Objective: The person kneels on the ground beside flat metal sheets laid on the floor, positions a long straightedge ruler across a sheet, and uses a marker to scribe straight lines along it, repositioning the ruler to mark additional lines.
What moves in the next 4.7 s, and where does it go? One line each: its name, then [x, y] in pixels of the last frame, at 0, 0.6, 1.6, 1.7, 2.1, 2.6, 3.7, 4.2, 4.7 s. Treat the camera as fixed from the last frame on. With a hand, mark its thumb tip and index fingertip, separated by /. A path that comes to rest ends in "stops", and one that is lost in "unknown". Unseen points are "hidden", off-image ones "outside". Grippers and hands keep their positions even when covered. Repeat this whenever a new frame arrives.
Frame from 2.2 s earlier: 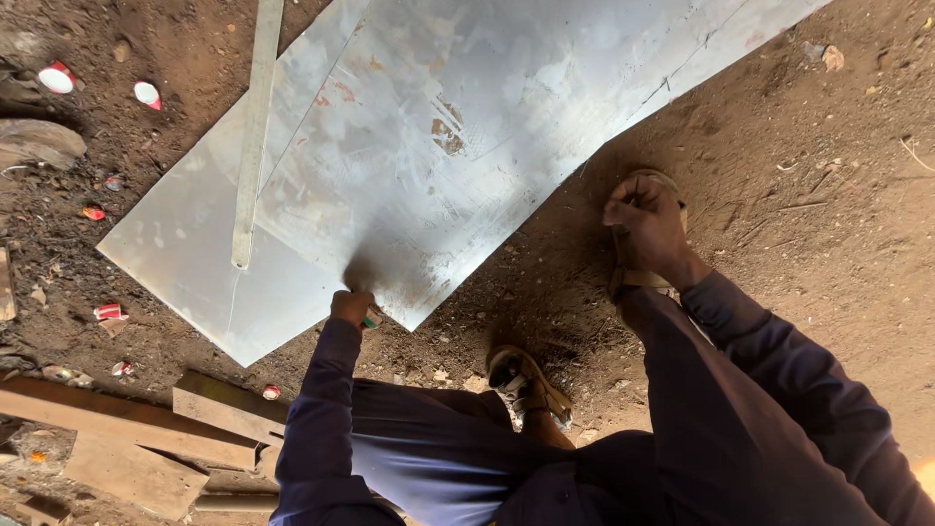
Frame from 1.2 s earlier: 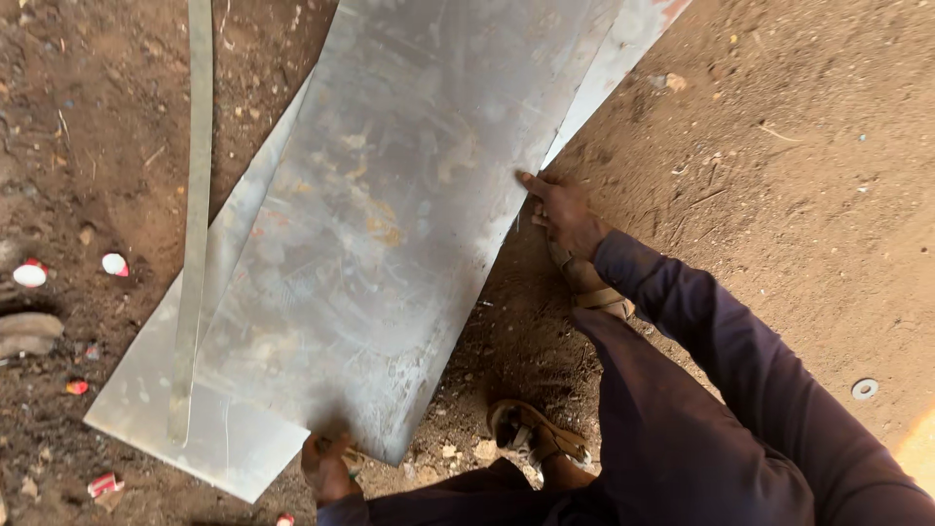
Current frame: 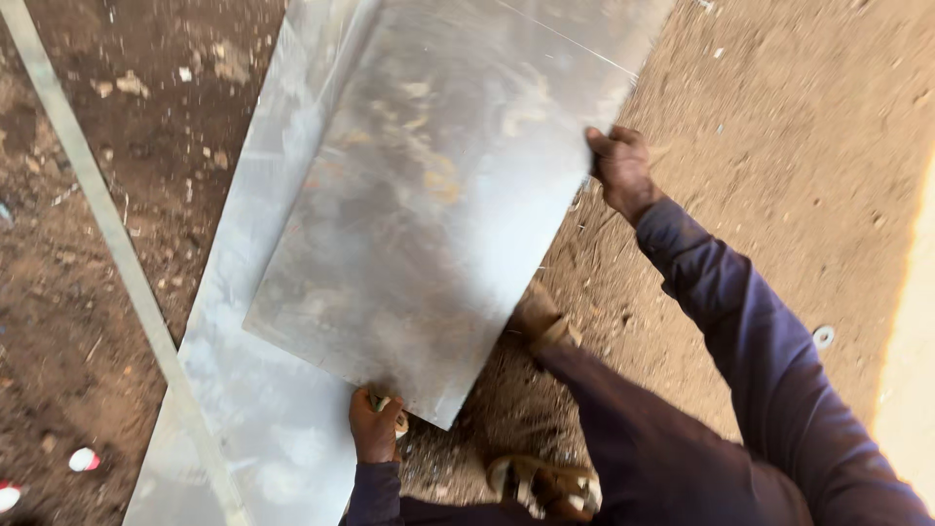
shorter metal sheet: [475, 124] [619, 79] [692, 82] stops
tape measure: [392, 416] [601, 306] [448, 305] [412, 320] [404, 325] [387, 320] [416, 291] [268, 343] [214, 227]
left hand: [399, 399]/[387, 385] [618, 294]/[594, 266] [456, 302]/[447, 284] [418, 315]/[399, 295] [404, 317]/[379, 303] [401, 321]/[386, 304] [425, 296]/[415, 292] [274, 361]/[275, 358] [213, 205]/[217, 209]
right hand: [587, 130]/[605, 144] [669, 62]/[689, 36] [520, 251]/[518, 240] [508, 263]/[505, 250] [461, 296]/[454, 283] [390, 314]/[382, 302] [407, 266]/[415, 265] outside [394, 135]/[392, 127]

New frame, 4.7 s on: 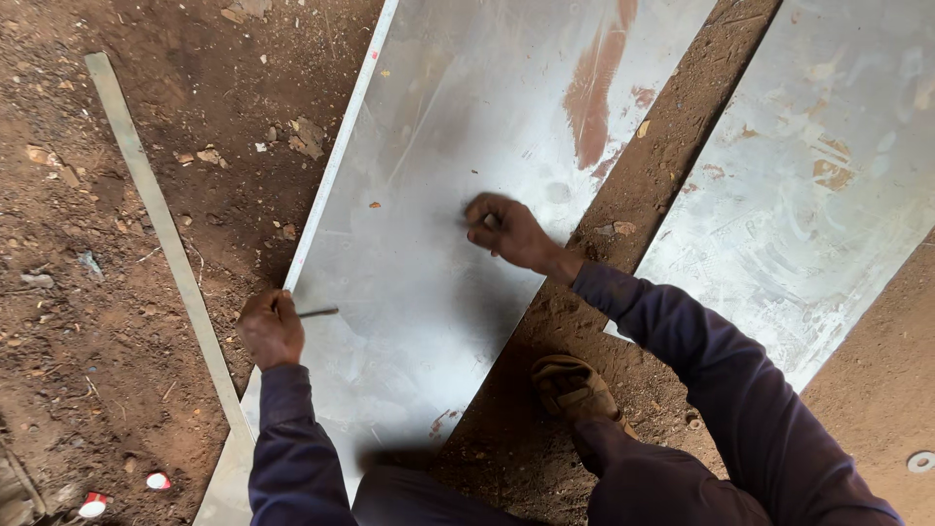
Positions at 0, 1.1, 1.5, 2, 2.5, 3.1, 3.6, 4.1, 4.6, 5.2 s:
tape measure: [280, 304] [285, 286] [288, 287] stops
white chalk marker: [488, 221] [484, 234] [479, 236] [437, 202] [405, 149] [387, 46] hidden hidden hidden hidden
right hand: [468, 232]/[466, 222] [479, 237]/[464, 233] [475, 239]/[467, 232] [436, 202]/[419, 193] [407, 149]/[402, 145] [382, 38]/[393, 45] [375, 34]/[402, 51] [373, 37]/[385, 46] [413, 42]/[405, 53] [425, 72]/[396, 45]

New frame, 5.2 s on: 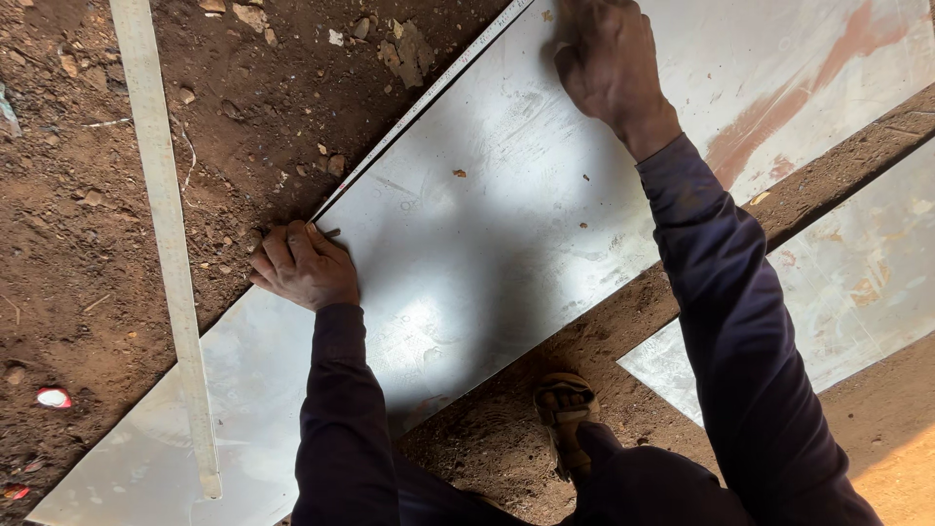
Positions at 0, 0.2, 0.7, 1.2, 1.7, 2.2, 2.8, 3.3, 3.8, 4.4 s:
tape measure: [305, 231] [306, 231] [309, 229] [308, 229] [278, 257] [275, 261] [278, 258] [276, 259] [274, 261] [214, 322]
white chalk marker: hidden hidden [535, 21] [460, 222] [412, 227] [370, 191] [369, 188] [352, 192] [408, 269] [407, 314]
left hand: [303, 221]/[301, 222] [304, 222]/[302, 222] [305, 217]/[304, 218] [313, 213]/[306, 216] [287, 240]/[278, 250] [280, 246]/[272, 251] [286, 248]/[278, 255] [288, 248]/[276, 249] [288, 255]/[278, 264] [225, 315]/[215, 321]
right hand: [579, 50]/[565, 2] [577, 51]/outside [552, 74]/[551, 27] [470, 227]/[458, 211] [415, 230]/[409, 219] [371, 191]/[368, 184] [372, 187]/[369, 186] [363, 195]/[353, 198] [411, 268]/[403, 263] [416, 313]/[405, 306]

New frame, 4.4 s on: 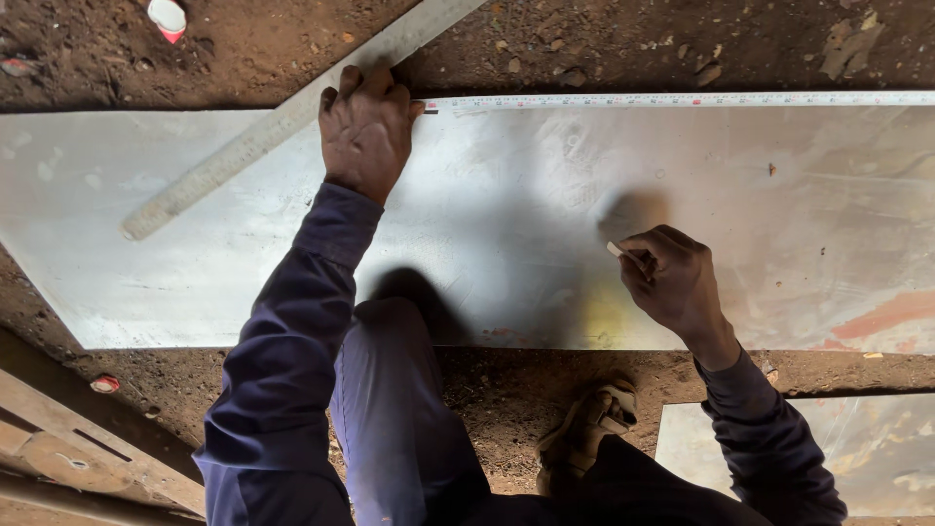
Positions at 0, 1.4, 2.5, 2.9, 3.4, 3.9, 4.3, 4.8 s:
tape measure: [397, 107] [362, 100] [363, 97] [261, 100] [169, 94] [155, 86] [159, 77] [162, 74]
white chalk marker: [618, 251] [431, 108] [448, 189] [387, 209] [301, 199] [180, 121] [155, 95] [159, 92]
long steel ruler: [329, 95] [329, 95] [329, 95] outside outside stops
left hand: [416, 110]/[398, 106] [360, 98]/[360, 101] [360, 97]/[362, 104] [269, 90]/[265, 91] [166, 78]/[168, 89] [139, 77]/[158, 87] [151, 67]/[158, 71] [151, 67]/[158, 75]
right hand: [627, 256]/[627, 244] [432, 109]/[430, 104] [454, 186]/[454, 187] [390, 205]/[393, 204] [306, 199]/[305, 197] [180, 120]/[172, 116] [165, 102]/[152, 96] [170, 99]/[156, 94]

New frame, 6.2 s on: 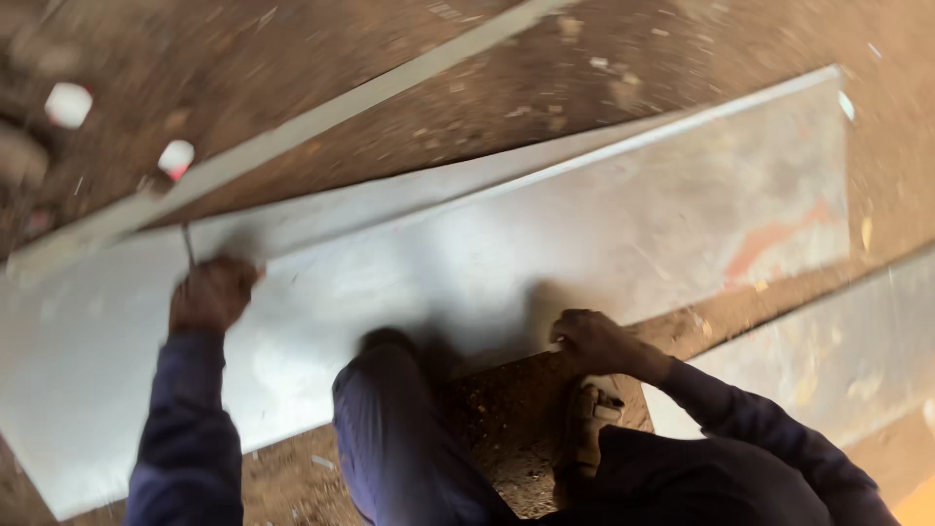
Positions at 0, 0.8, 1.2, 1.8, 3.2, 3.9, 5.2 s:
tape measure: [234, 278] [501, 321] [556, 320] [598, 313] [578, 339] [580, 338] [558, 349]
white chalk marker: hidden hidden hidden hidden [728, 306] hidden [688, 328]
left hand: [265, 267]/[257, 271] [519, 317]/[507, 315] [572, 316]/[560, 315] [610, 311]/[598, 311] [582, 344]/[579, 336] [584, 342]/[581, 333] [566, 354]/[560, 347]
right hand: [563, 342]/[557, 344] [541, 375]/[541, 368] [538, 385]/[539, 382] [544, 383]/[542, 380] [729, 298]/[729, 301] [726, 317]/[722, 315] [691, 330]/[687, 328]

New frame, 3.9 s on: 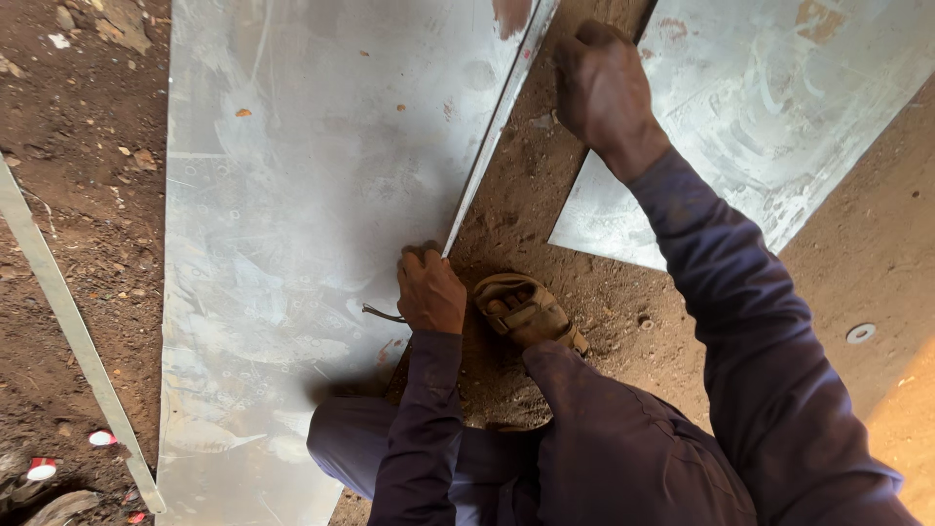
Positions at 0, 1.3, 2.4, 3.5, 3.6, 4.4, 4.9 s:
tape measure: [437, 263] [427, 292] [431, 288] stops
white chalk marker: hidden [515, 151] [464, 262] [465, 262] [463, 262] [465, 259] [482, 280]
left hand: [446, 260]/[434, 257] [440, 287]/[427, 289] [445, 283]/[432, 286] stops
right hand: [570, 57]/[562, 62] [523, 147]/[511, 156] [462, 264]/[463, 257] [460, 262]/[463, 257] [459, 262]/[462, 257] [461, 262]/[466, 259] [477, 284]/[485, 278]

